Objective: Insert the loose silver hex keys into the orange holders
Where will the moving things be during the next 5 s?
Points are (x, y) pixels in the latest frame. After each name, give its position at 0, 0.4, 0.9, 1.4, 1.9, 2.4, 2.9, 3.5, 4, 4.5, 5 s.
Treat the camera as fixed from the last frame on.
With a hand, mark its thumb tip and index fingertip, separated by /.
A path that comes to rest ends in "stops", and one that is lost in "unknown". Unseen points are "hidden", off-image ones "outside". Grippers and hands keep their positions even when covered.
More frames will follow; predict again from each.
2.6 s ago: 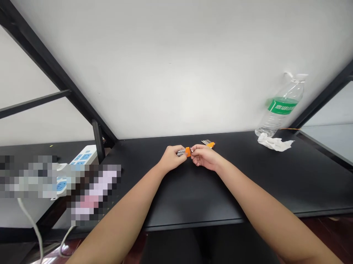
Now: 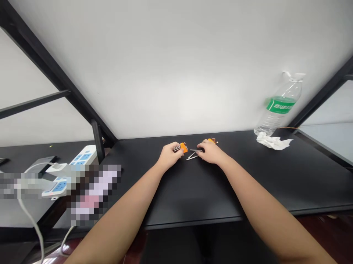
orange hex key holder: (184, 147) (186, 149) (186, 149) (188, 150) (186, 149) (187, 151) (190, 152) stops
silver hex key: (194, 150) (193, 155) (193, 157) hidden hidden hidden hidden hidden hidden hidden hidden
silver hex key: hidden hidden hidden (191, 149) (195, 154) (192, 157) hidden hidden hidden hidden hidden
silver hex key: hidden hidden hidden hidden hidden hidden hidden (193, 150) (200, 151) hidden hidden
left hand: (183, 151)/(184, 151) (184, 152)/(184, 152) (184, 152)/(185, 153) (188, 153)/(186, 155) (184, 152)/(184, 153) (186, 153)/(186, 154) (189, 155)/(187, 156) stops
right hand: (199, 152)/(197, 150) (200, 153)/(195, 155) (201, 157)/(196, 158) (192, 153)/(190, 152) (202, 156)/(199, 155) (196, 154)/(194, 152) (194, 152)/(191, 150) (193, 154)/(192, 151) (207, 151)/(203, 150) (198, 149)/(195, 148) (194, 153)/(192, 150)

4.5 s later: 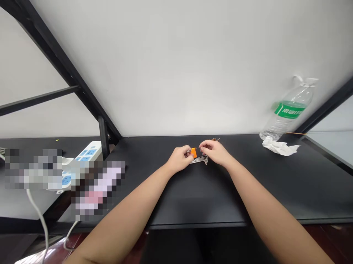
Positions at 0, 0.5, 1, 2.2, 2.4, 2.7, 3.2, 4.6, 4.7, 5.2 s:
orange hex key holder: (194, 153) (195, 153) (191, 151) (195, 154) (194, 154) (193, 154) (192, 151) (189, 144) (189, 144) (192, 148)
large silver hex key: (197, 162) (197, 162) (197, 162) (197, 162) (197, 162) (197, 162) (198, 162) (199, 147) (199, 147) (199, 152)
small silver hex key: hidden hidden hidden (198, 151) (199, 149) (204, 155) hidden hidden hidden hidden
left hand: (191, 157)/(189, 157) (192, 157)/(190, 157) (188, 156)/(187, 156) (192, 159)/(191, 159) (191, 158)/(190, 159) (191, 158)/(190, 159) (190, 156)/(190, 156) (191, 146)/(189, 139) (192, 146)/(189, 139) (195, 150)/(191, 145)
right hand: (202, 150)/(200, 149) (199, 153)/(197, 151) (210, 153)/(206, 153) (199, 154)/(198, 152) (206, 151)/(203, 149) (212, 155)/(208, 156) (208, 158)/(205, 159) (208, 146)/(205, 148) (208, 146)/(206, 148) (201, 152)/(200, 155)

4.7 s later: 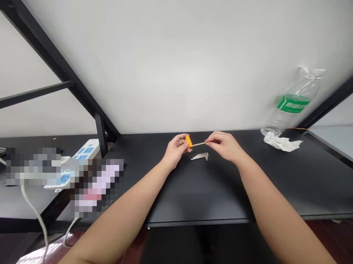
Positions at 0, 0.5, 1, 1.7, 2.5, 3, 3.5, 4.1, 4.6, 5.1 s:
orange hex key holder: (189, 141) (192, 144) (188, 144) (191, 148) stops
large silver hex key: hidden hidden (195, 158) (200, 147) (194, 147) hidden hidden hidden hidden hidden
silver hex key: hidden hidden hidden hidden (197, 156) (197, 155) (199, 150) (198, 147) (194, 148) hidden
left hand: (191, 143)/(189, 136) (195, 146)/(191, 142) (194, 147)/(189, 143) (192, 150)/(194, 150) (190, 147)/(192, 147) (190, 147)/(191, 147) (190, 148)/(193, 149) (190, 149)/(193, 150) (192, 149)/(194, 150) (189, 148)/(191, 149)
right hand: (208, 142)/(206, 144) (201, 149)/(200, 152) (206, 160)/(205, 161) (209, 145)/(204, 149) (206, 157)/(205, 159) (206, 159)/(205, 159) (206, 152)/(202, 153) (203, 149)/(202, 150) (194, 147)/(197, 150) (207, 155)/(205, 157)

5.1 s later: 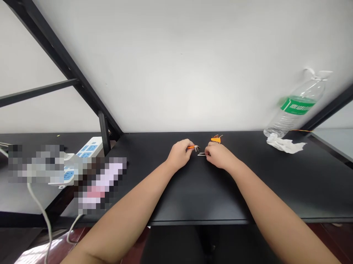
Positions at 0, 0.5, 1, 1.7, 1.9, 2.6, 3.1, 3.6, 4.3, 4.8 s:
silver hex key: (201, 155) (200, 148) (199, 146) (197, 146) (195, 145) hidden hidden hidden hidden hidden
right hand: (210, 155)/(208, 157) (206, 148)/(205, 150) (202, 145)/(204, 147) (199, 145)/(202, 147) (195, 144)/(201, 144) (209, 153)/(207, 155) (209, 152)/(206, 154) (205, 156)/(203, 156) (202, 148)/(201, 152) (196, 151)/(195, 154)

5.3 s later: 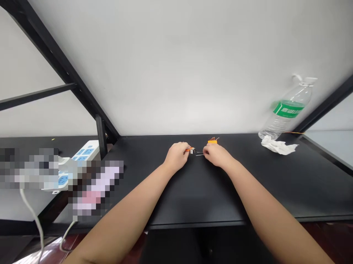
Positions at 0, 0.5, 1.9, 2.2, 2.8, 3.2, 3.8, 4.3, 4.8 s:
small silver hex key: (200, 155) (195, 151) (192, 148) hidden hidden hidden hidden hidden hidden
small silver hex key: hidden hidden hidden (202, 152) (200, 159) (201, 161) (197, 149) (197, 148) hidden
left hand: (187, 150)/(190, 152) (187, 150)/(190, 152) (187, 149)/(187, 152) (187, 148)/(189, 151) (189, 147)/(189, 146) (187, 148)/(191, 147) (189, 149)/(193, 144) (191, 150)/(196, 147) (189, 150)/(193, 145)
right hand: (207, 154)/(206, 157) (201, 156)/(199, 157) (197, 155)/(194, 152) (207, 155)/(207, 154) (207, 164)/(206, 163) (206, 164)/(206, 162) (201, 156)/(199, 156) (200, 149)/(199, 153) (191, 147)/(192, 149)

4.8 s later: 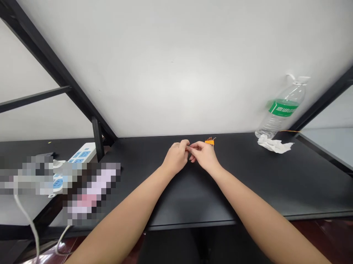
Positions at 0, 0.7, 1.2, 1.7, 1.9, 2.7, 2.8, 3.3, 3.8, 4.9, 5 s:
orange hex key holder: (186, 148) (182, 146) (181, 145) stops
orange hex key holder: (210, 142) (210, 142) (206, 145) (190, 156) (189, 156) (188, 155) (189, 155) (187, 155) (188, 156) (189, 150) (190, 150)
small silver hex key: hidden hidden hidden hidden hidden hidden hidden (206, 150) (224, 143) hidden hidden
left hand: (185, 150)/(189, 146) (180, 147)/(184, 146) (175, 149)/(183, 144) (192, 159)/(189, 156) (192, 161)/(188, 155) (191, 158)/(190, 152) (191, 159)/(190, 152) (189, 159)/(189, 151) (189, 160)/(192, 151) (190, 152)/(191, 144) (192, 151)/(192, 143)
right hand: (187, 148)/(189, 149) (196, 150)/(191, 145) (211, 144)/(208, 145) (196, 158)/(197, 159) (205, 157)/(205, 154) (195, 155)/(195, 158) (196, 155)/(196, 158) (210, 153)/(209, 154) (209, 157)/(206, 156) (212, 147)/(209, 144) (203, 150)/(199, 147)

